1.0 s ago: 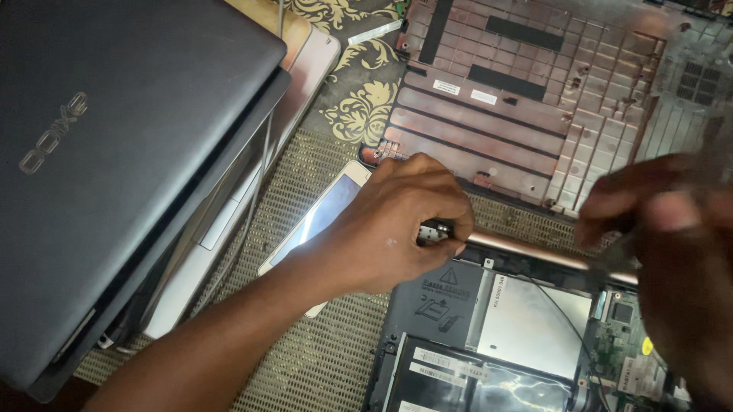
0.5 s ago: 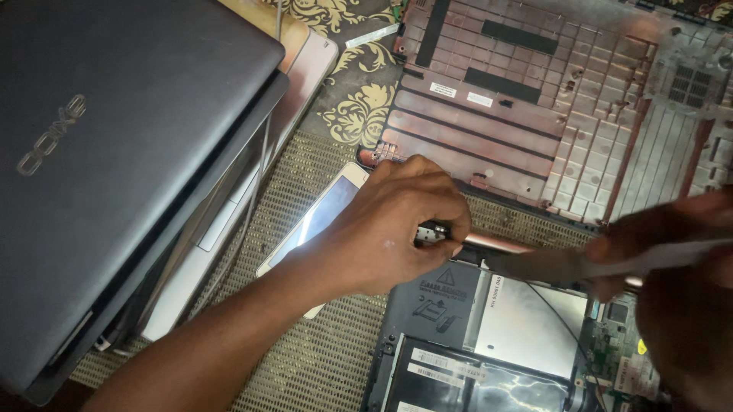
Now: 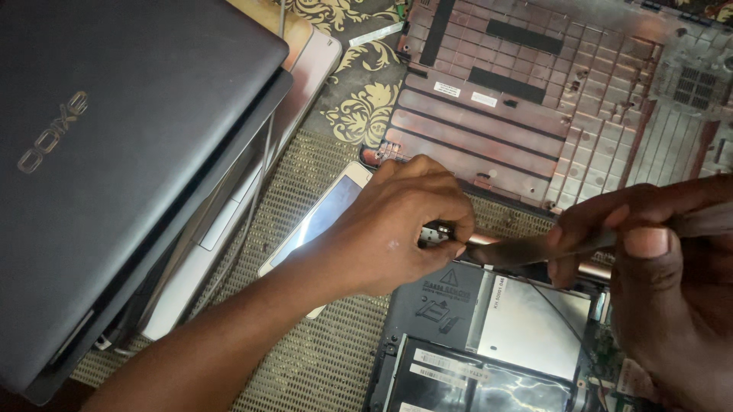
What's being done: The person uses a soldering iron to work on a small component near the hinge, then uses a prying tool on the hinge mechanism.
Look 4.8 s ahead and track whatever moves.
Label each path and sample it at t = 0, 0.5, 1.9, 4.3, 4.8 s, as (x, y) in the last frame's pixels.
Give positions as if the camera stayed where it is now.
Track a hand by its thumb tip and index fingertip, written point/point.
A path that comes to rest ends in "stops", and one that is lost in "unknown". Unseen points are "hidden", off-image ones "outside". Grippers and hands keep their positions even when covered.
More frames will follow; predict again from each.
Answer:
metal knife used as a prying tool: (596, 240) (599, 241) (627, 252) (599, 284) (625, 275)
left hand: (459, 260)/(462, 256) (460, 258)/(461, 258) (476, 264)/(469, 255) (389, 243)/(450, 241) (400, 252)/(460, 243)
right hand: (647, 228)/(629, 224) (626, 230)/(618, 227) (655, 241)/(647, 242) (607, 317)/(587, 331) unknown

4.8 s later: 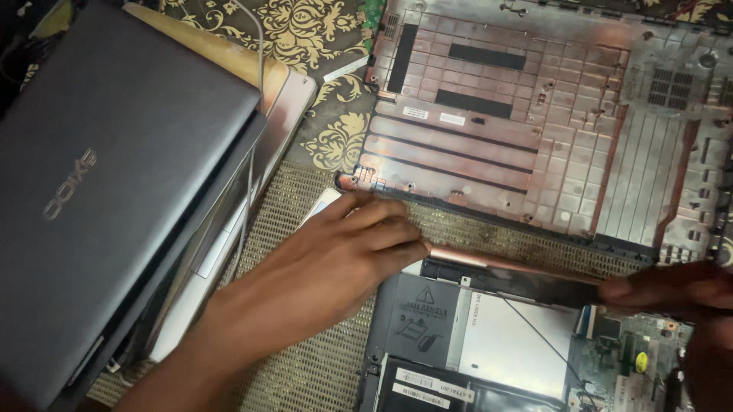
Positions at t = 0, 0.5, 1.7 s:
metal knife used as a prying tool: (639, 285) (678, 261) (502, 295)
left hand: (375, 274)/(432, 263) (379, 290)/(427, 268) (388, 289)/(425, 271)

